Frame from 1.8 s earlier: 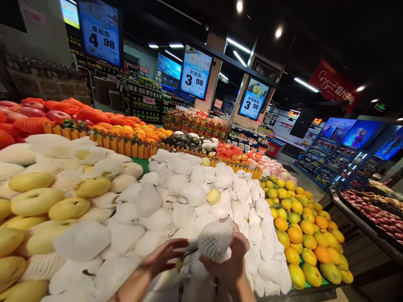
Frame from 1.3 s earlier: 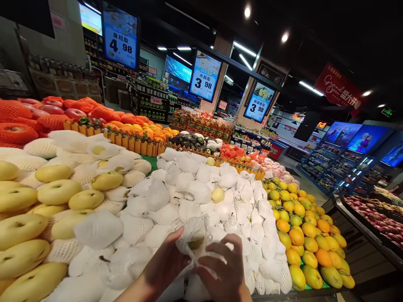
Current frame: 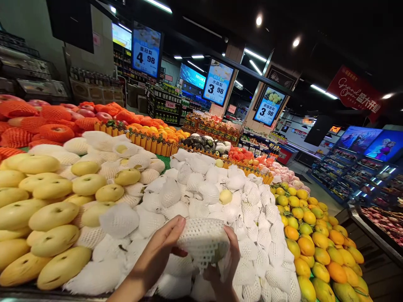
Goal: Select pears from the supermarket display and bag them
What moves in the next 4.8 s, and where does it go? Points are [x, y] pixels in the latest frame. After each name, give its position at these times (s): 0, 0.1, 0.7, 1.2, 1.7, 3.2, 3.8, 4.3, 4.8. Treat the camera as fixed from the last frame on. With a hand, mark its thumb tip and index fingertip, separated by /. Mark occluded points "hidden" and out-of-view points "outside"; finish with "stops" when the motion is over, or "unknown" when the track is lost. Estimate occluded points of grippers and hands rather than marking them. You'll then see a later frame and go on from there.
pear in white tissue paper: [213, 243] [218, 245] [232, 230] [226, 243] [223, 248] [213, 245] [226, 244] [228, 238] [228, 231]
white foam net sleeve: [200, 241] [197, 236] [188, 226] [196, 230] [199, 237] [207, 250] [220, 250] [224, 244] [221, 240]
right hand: [207, 271]/[224, 230] [212, 266]/[226, 227] [245, 229]/[219, 228] [228, 257]/[225, 234] [213, 265]/[229, 234] unknown

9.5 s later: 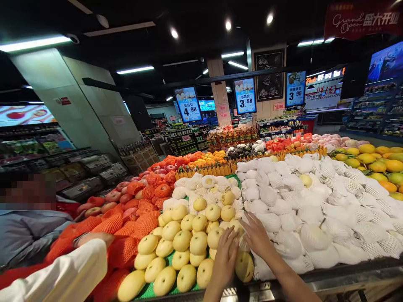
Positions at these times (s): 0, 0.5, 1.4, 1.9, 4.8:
yellow pear: hidden [236, 223] [212, 213] [214, 189] hidden
yellow pear: hidden hidden [226, 209] [226, 194] [228, 226]
left hand: [236, 242]/[238, 232] [247, 237]/[251, 225] [217, 215]/[206, 208] [215, 196]/[212, 184] outside
right hand: [249, 233]/[241, 222] [260, 228]/[263, 236] [240, 221]/[238, 200] [226, 185]/[228, 177] [229, 237]/[225, 214]

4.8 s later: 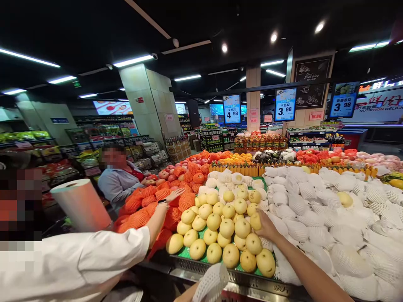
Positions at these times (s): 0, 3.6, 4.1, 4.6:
left hand: [198, 258]/[196, 254] [241, 259]/[242, 254] [214, 243]/[214, 240] [218, 219]/[210, 214]

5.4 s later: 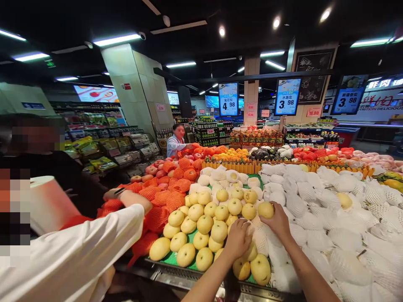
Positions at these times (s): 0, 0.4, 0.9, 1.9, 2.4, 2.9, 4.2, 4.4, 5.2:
yellow pear: [266, 210] [276, 233] [255, 253] [196, 271] [189, 232] stops
yellow pear: [250, 250] [250, 250] [250, 250] [250, 250] [250, 250] [250, 250] [246, 253] [246, 252] [242, 247]
left hand: [250, 236]/[251, 226] [262, 254]/[262, 237] [256, 268]/[254, 239] [206, 271]/[191, 256] [195, 232]/[185, 226] [188, 238]/[181, 230] [247, 271]/[251, 238] [245, 269]/[250, 239] [247, 263]/[242, 236]
right hand: [262, 215]/[269, 204] [277, 229]/[273, 230] [250, 266]/[250, 237] [260, 226]/[255, 214] [244, 247]/[243, 233] [263, 240]/[255, 231] [255, 245]/[257, 225] [256, 246]/[258, 229] [262, 252]/[264, 232]

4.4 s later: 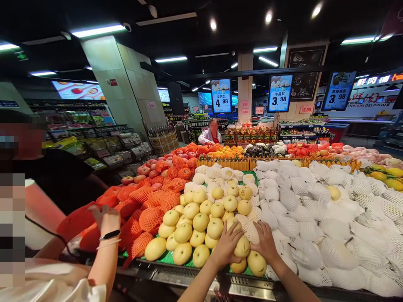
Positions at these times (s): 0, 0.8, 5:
yellow pear: [242, 247] [238, 242] [254, 241]
pear in white foam net: [250, 231] [253, 235] outside
left hand: [241, 263]/[245, 233] [243, 256]/[238, 231] outside/[251, 259]

